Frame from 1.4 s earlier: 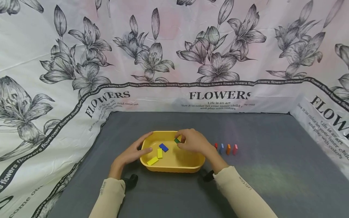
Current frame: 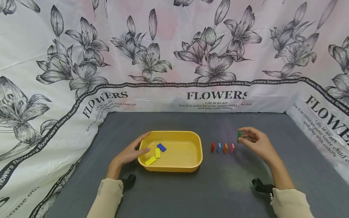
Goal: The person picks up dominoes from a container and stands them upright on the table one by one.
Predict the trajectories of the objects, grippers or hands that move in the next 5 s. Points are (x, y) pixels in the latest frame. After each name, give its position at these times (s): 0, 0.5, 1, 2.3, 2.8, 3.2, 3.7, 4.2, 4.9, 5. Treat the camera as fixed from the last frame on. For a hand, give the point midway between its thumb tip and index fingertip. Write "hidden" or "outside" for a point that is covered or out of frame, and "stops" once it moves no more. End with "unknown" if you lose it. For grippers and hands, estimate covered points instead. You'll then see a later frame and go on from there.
green domino: (239, 136) (243, 145) (240, 149) stops
right hand: (240, 135) (244, 144) (242, 148) (242, 148) (241, 143) (219, 136) (181, 141) (167, 144) (164, 146) (164, 146)

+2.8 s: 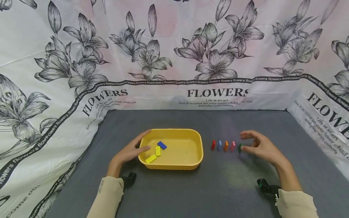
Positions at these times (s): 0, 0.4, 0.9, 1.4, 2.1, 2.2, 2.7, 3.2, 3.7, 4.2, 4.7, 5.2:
dark blue domino: (162, 145) (162, 145) (162, 145) (162, 145) (160, 144) (160, 144) (160, 146) (161, 147) (170, 139) (191, 127) (223, 127) (248, 135)
right hand: (241, 141) (220, 134) (182, 140) (167, 142) (164, 144) (164, 144) (164, 147) (166, 148) (172, 139) (192, 128) (223, 127) (248, 133)

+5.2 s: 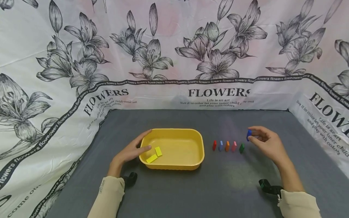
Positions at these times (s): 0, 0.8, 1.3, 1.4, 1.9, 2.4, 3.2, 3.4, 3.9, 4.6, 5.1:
dark blue domino: (249, 135) (250, 149) (249, 149) (250, 150) (249, 149) (243, 150) stops
light blue domino: (221, 145) (221, 145) (221, 145) (221, 145) (221, 145) (221, 145) (221, 145) (221, 145) (221, 145) (221, 145) (209, 146)
right hand: (249, 133) (251, 148) (250, 149) (250, 149) (251, 148) (245, 147) (245, 147) (245, 147) (245, 147) (230, 146) (219, 152)

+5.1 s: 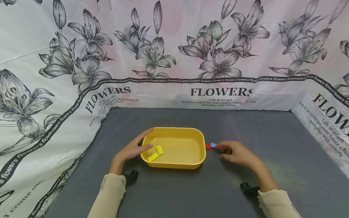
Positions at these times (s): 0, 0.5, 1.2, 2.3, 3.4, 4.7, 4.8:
red domino: (208, 147) (208, 147) (210, 146) (213, 149) stops
light blue domino: (214, 145) (214, 141) hidden hidden (214, 141) (217, 138) (219, 136)
right hand: (221, 152) (219, 147) (208, 148) (214, 149) (217, 141) (218, 138) (220, 137)

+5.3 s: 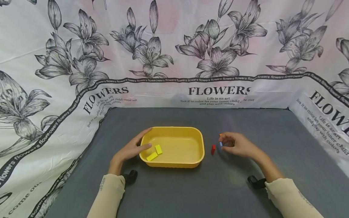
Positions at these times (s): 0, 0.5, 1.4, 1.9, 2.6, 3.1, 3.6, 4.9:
orange domino: (221, 134) (221, 134) (221, 134) (222, 136) (227, 140) (227, 140) (226, 137) (225, 148)
right hand: (223, 146) (221, 149) (227, 137) (223, 137) (229, 140) (226, 140) (227, 138) (227, 150)

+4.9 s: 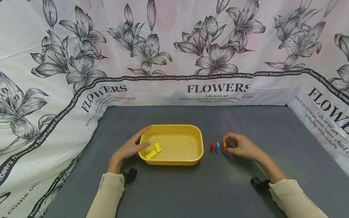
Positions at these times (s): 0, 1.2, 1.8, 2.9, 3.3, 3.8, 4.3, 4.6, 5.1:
pink domino: (232, 137) (232, 137) (239, 140) (238, 140) (236, 140) (231, 146) stops
right hand: (226, 147) (242, 136) (239, 139) (238, 139) (237, 140) (232, 146) (232, 147) (232, 148) (242, 140)

